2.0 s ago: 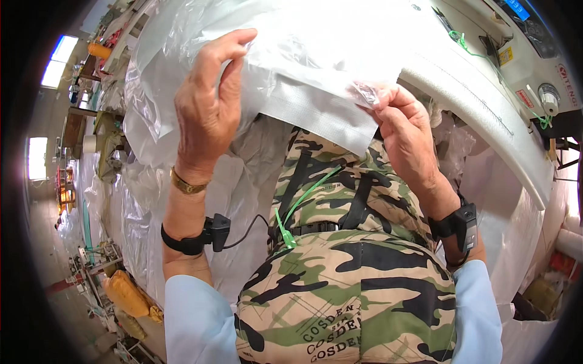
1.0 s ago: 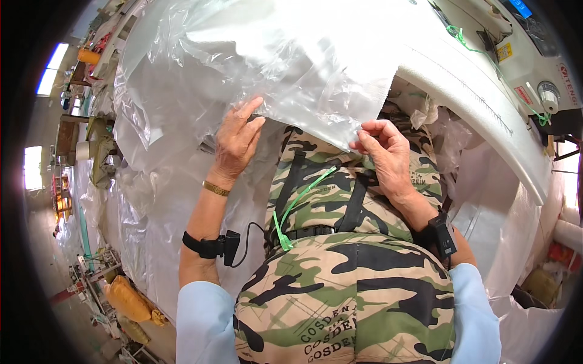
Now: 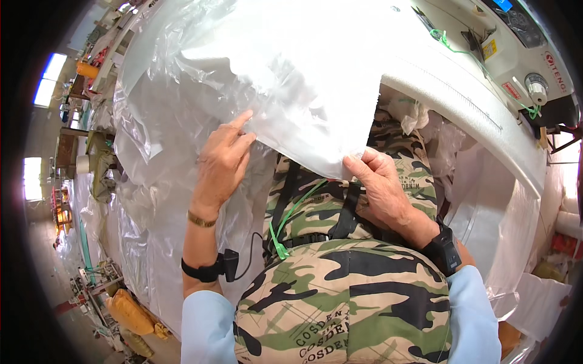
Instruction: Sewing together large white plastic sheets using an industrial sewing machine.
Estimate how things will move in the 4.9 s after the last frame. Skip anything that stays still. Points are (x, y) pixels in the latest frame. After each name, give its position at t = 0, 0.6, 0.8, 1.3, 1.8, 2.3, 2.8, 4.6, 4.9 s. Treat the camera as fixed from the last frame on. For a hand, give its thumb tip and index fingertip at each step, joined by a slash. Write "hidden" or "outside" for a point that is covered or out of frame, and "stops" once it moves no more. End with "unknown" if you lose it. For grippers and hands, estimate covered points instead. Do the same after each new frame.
large white plastic sheet with clear film layer: (255, 77) (249, 72) (255, 69) (256, 71) (257, 78) (261, 78) (258, 79) (250, 85) (247, 91)
left hand: (250, 147)/(251, 137) (326, 146)/(319, 146) (339, 157)/(329, 154) (340, 168)/(339, 163) (341, 171)/(340, 168) (325, 195)/(334, 159) (246, 142)/(245, 125) (348, 160)/(343, 140) (341, 162)/(335, 137)
right hand: (347, 158)/(333, 159) (341, 156)/(326, 155) (344, 157)/(333, 160) (342, 160)/(331, 171) (352, 158)/(341, 183) (362, 149)/(342, 160) (359, 159)/(346, 170) (354, 183)/(360, 183) (347, 176)/(359, 171)

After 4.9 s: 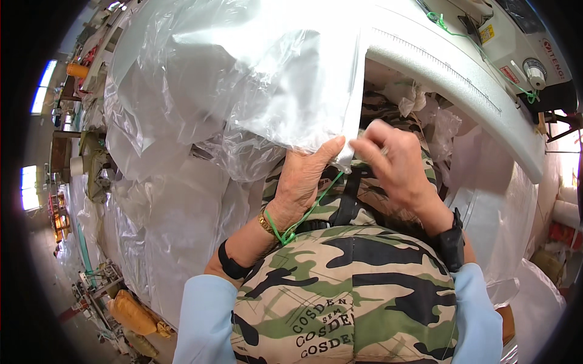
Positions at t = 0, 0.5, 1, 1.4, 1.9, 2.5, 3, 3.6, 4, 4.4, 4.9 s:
large white plastic sheet with clear film layer: (241, 73) (239, 66) (240, 41) (239, 46) (240, 38) (242, 30) (242, 36) (234, 44) (241, 32) (246, 22) (247, 3)
left hand: (341, 143)/(333, 118) (384, 239)/(393, 210) (334, 164)/(345, 153) (337, 165)/(346, 158) (334, 165)/(342, 159) (330, 162)/(338, 159) (332, 166)/(340, 161) (330, 159)/(338, 158) (334, 157)/(336, 160) (321, 132)/(322, 138) (336, 69)/(339, 72)
right hand: (347, 158)/(360, 152) (348, 126)/(337, 137) (341, 132)/(332, 141) (366, 53)/(377, 53) (375, 18)/(368, 13) (363, 16)/(363, 9) (363, 18)/(358, 11) (362, 16)/(360, 7) (362, 13)/(368, 8) (350, 20)/(362, 8) (351, 25)/(358, 1)

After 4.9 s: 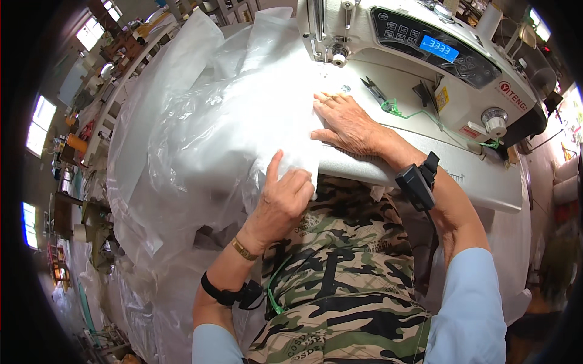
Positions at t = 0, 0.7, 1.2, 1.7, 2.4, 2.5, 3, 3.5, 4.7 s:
large white plastic sheet with clear film layer: (219, 132) (211, 118) (216, 113) (221, 104) (222, 103) (222, 104) (221, 105) (218, 105) (216, 108)
left hand: (302, 190)/(305, 193) (315, 104)/(314, 102) (317, 105)/(309, 102) (310, 104)/(305, 107) (312, 100)/(307, 108) (311, 98)/(308, 106) (308, 100)/(307, 99) (311, 102)/(304, 104) (309, 98)/(308, 95)
right hand: (311, 136)/(316, 104) (328, 112)/(320, 103) (319, 101)/(321, 101) (319, 98)/(320, 98) (320, 102)/(323, 101) (320, 102)/(322, 101) (324, 99)/(320, 99) (324, 97)/(325, 99) (330, 103)/(328, 100)

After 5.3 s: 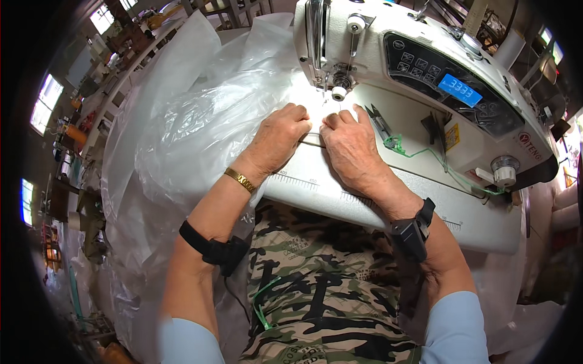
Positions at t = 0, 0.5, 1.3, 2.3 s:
large white plastic sheet with clear film layer: (210, 123) (207, 118) (204, 127) (217, 110)
left hand: (304, 130)/(307, 126) (310, 122)/(311, 121) (310, 112)/(311, 112) (216, 308)/(218, 286)
right hand: (330, 138)/(329, 133) (338, 135)/(334, 124) (340, 125)/(338, 117) (332, 133)/(330, 126)

